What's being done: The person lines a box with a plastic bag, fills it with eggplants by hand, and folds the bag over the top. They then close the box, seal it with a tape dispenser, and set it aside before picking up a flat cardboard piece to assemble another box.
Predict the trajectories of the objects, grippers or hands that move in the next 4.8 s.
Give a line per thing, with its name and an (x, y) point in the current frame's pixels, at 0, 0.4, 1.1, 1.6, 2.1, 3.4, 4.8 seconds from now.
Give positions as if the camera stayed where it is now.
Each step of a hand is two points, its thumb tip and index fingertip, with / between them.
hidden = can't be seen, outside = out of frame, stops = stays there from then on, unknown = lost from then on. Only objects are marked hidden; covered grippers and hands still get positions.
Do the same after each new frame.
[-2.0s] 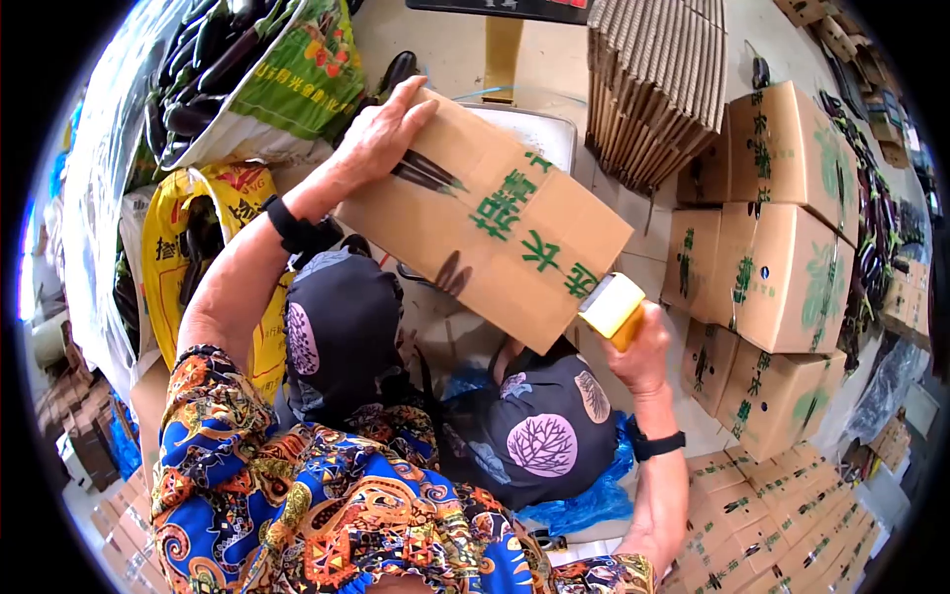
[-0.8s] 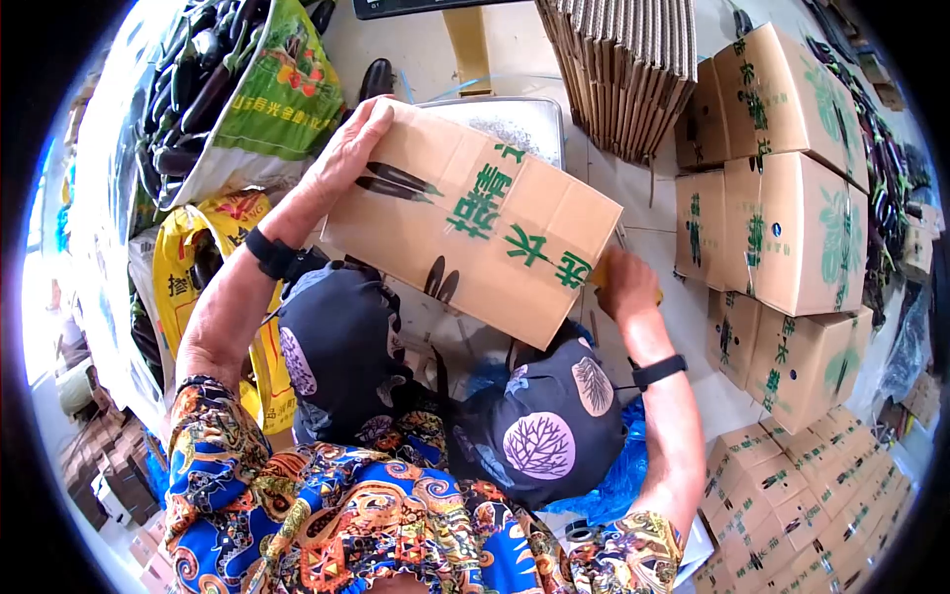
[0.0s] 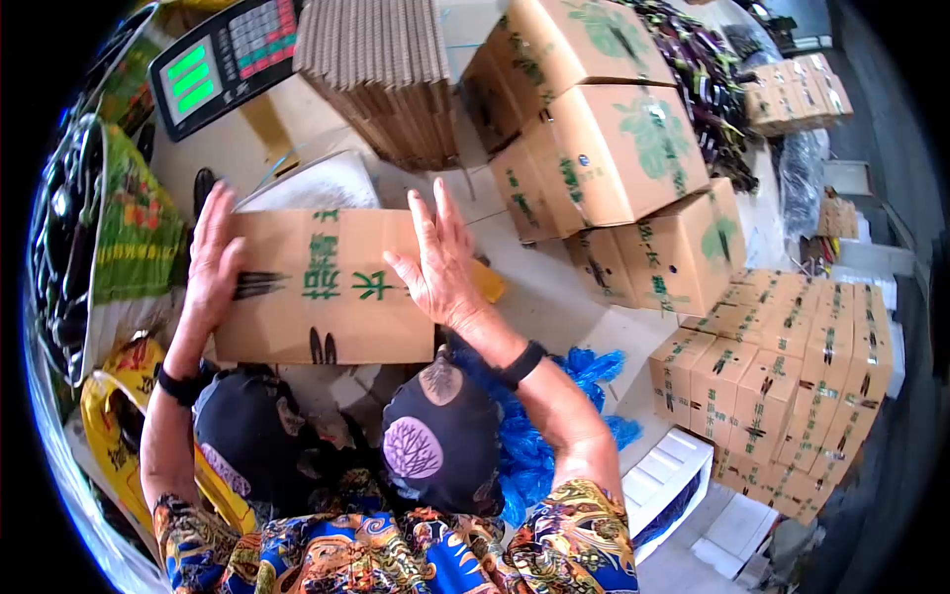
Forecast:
filled cardboard box with green print: (327, 285) (325, 282) (341, 275) (660, 248) (769, 248) (755, 249) (748, 250)
left hand: (240, 242)/(233, 195) (206, 258)/(245, 248) (226, 209)/(265, 216) (559, 123)/(572, 150) (731, 259)/(707, 216) (717, 223)/(708, 193) (411, 105)/(436, 71)
right hand: (387, 255)/(416, 193) (450, 224)/(429, 206) (444, 263)/(403, 271) (759, 344)/(741, 309) (771, 324)/(777, 313) (718, 285)/(732, 291) (483, 36)/(505, 33)

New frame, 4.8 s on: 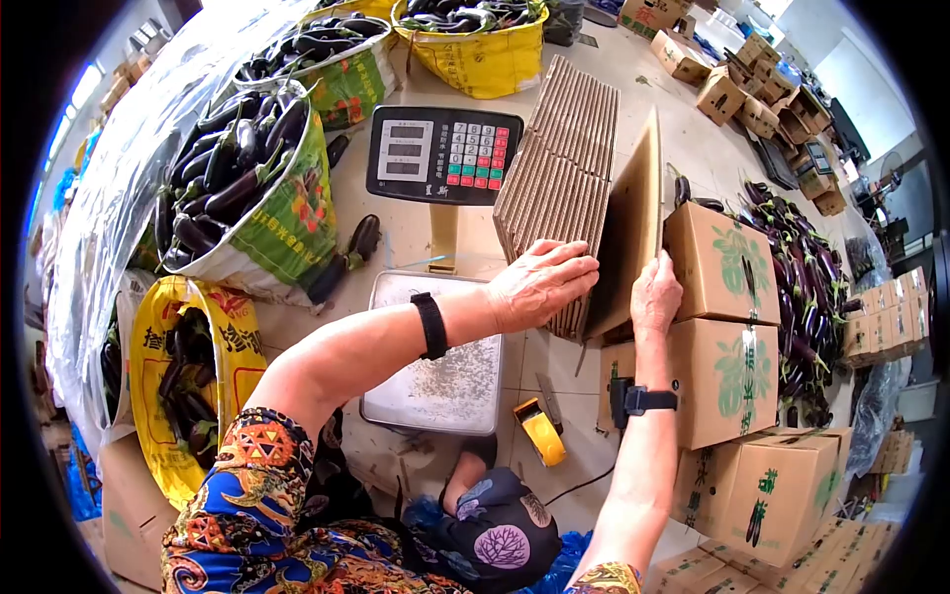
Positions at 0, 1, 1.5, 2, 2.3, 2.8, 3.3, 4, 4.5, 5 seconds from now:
empty cardboard box marked 5+: (631, 230) (610, 480) (328, 421) (374, 403) (367, 371) (360, 352) (346, 345) (364, 361) (361, 365) (396, 372)
left hand: (566, 296)/(596, 278) (255, 303)/(281, 258) (325, 257)/(325, 184) (288, 252)/(307, 206) (312, 336)/(333, 277) (255, 307)/(296, 297) (264, 277)/(280, 230) (318, 251)/(338, 221) (341, 249)/(351, 240) (346, 250)/(358, 251)
right hand: (642, 251)/(660, 250) outside (363, 557)/(397, 518) (476, 468)/(497, 491) (501, 382)/(523, 387) (364, 374)/(329, 329) (374, 352)/(352, 310) (365, 407)/(393, 333) (437, 375)/(459, 332) (538, 455)/(560, 435)

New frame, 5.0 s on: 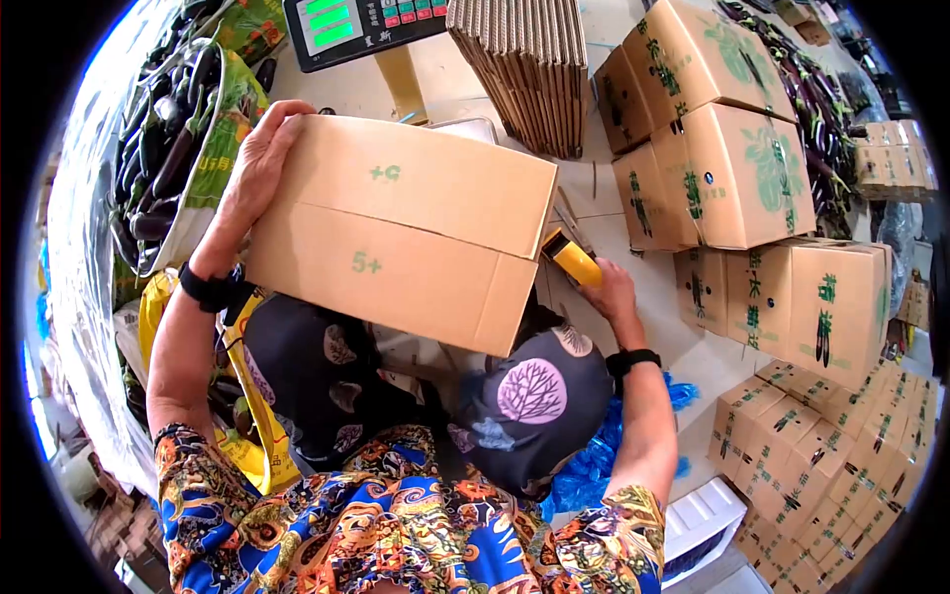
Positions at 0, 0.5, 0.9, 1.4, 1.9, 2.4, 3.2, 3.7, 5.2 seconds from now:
yellow tape dispenser: (573, 261) (588, 255) (509, 169) (356, 193) (352, 203) (303, 214) (296, 209) stops
empty cardboard box marked 5+: (401, 230) (395, 229) (376, 230) (296, 271) (273, 280) (273, 280) (397, 224) stops
left hand: (299, 119)/(313, 117) (298, 120)/(312, 116) (290, 127)/(302, 114) (238, 148)/(259, 121) (252, 192)/(278, 202) (178, 188)/(184, 196) (300, 187)/(307, 200) (301, 183)/(307, 198) (305, 142)/(332, 150)
right hand: (581, 288)/(598, 261) (580, 264)/(595, 252) (509, 246)/(580, 137) (398, 252)/(396, 179) (410, 255)/(399, 153) (376, 264)/(373, 165) (358, 254)/(352, 166) (357, 255)/(356, 158) (353, 246)/(346, 171)

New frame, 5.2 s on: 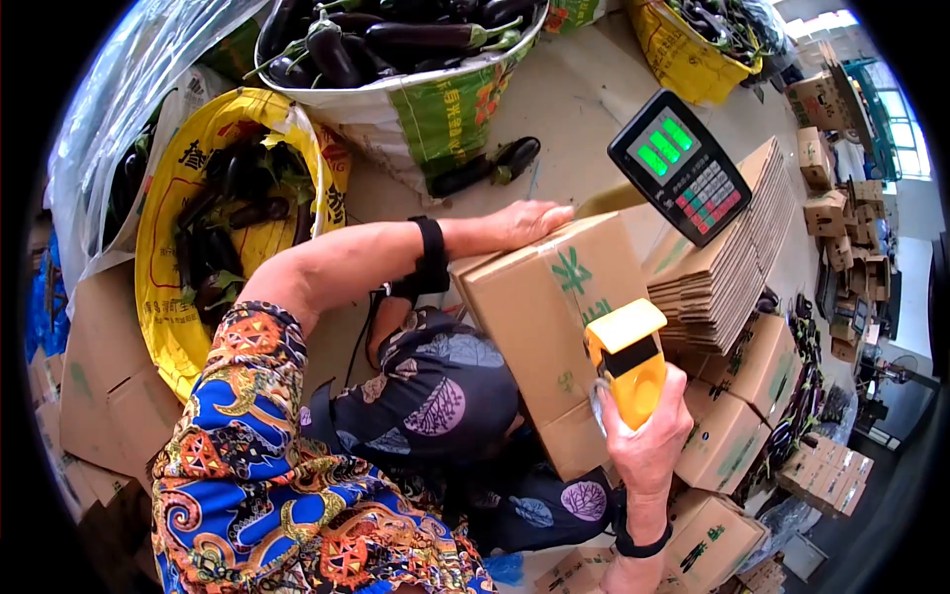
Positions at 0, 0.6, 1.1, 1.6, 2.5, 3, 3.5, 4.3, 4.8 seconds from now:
yellow tape dispenser: (628, 361) (642, 430) (631, 463) (585, 437) (581, 425) (613, 451) (613, 451) hidden hidden
empty cardboard box marked 5+: (557, 327) (570, 358) (585, 363) (596, 377) (621, 397) (615, 385) (567, 322) (582, 395) (563, 352)
left hand: (568, 211)/(562, 226) (613, 255)/(621, 212) (615, 254)/(631, 214) (614, 242)/(623, 209) (624, 249)/(628, 209) (622, 238)/(621, 200) (557, 161)/(539, 142) (625, 368)/(610, 271) (561, 310)/(553, 287)
right hand: (606, 392)/(655, 367) (623, 451)/(668, 431) (613, 478)/(651, 464) (570, 446)/(596, 443) (575, 424)/(590, 426) (670, 405)/(664, 374) (609, 349)/(589, 331) (550, 495)/(559, 498) (612, 376)/(657, 368)

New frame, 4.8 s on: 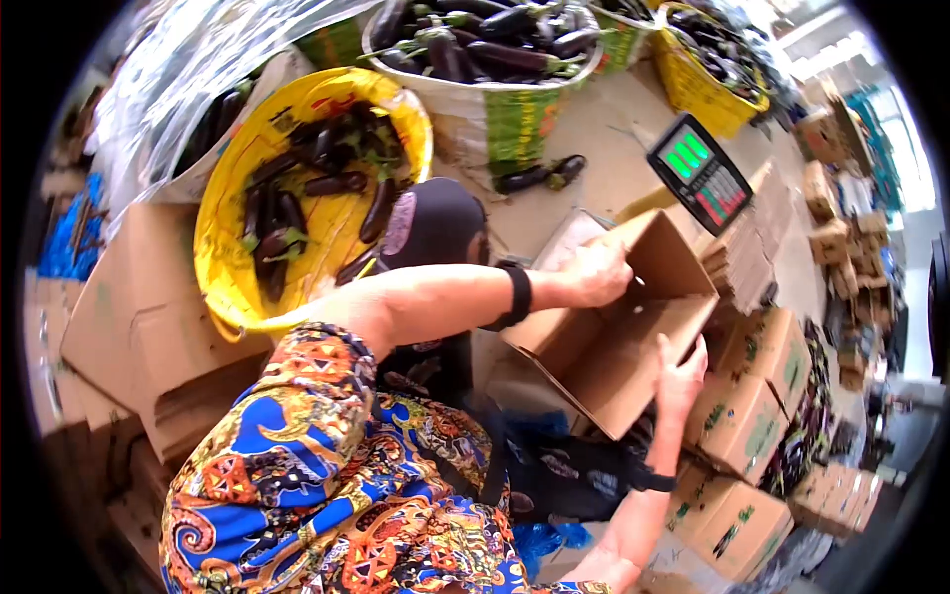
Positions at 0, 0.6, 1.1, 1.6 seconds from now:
empty cardboard box marked 5+: (616, 324) (602, 330) (589, 328) (573, 316)
left hand: (622, 272)/(613, 257) (571, 247)/(579, 238) (597, 315)/(595, 268) (549, 266)/(560, 232)
right hand: (663, 338)/(700, 334) (669, 379)/(655, 373) (615, 347)/(597, 343) (694, 530)/(696, 518)

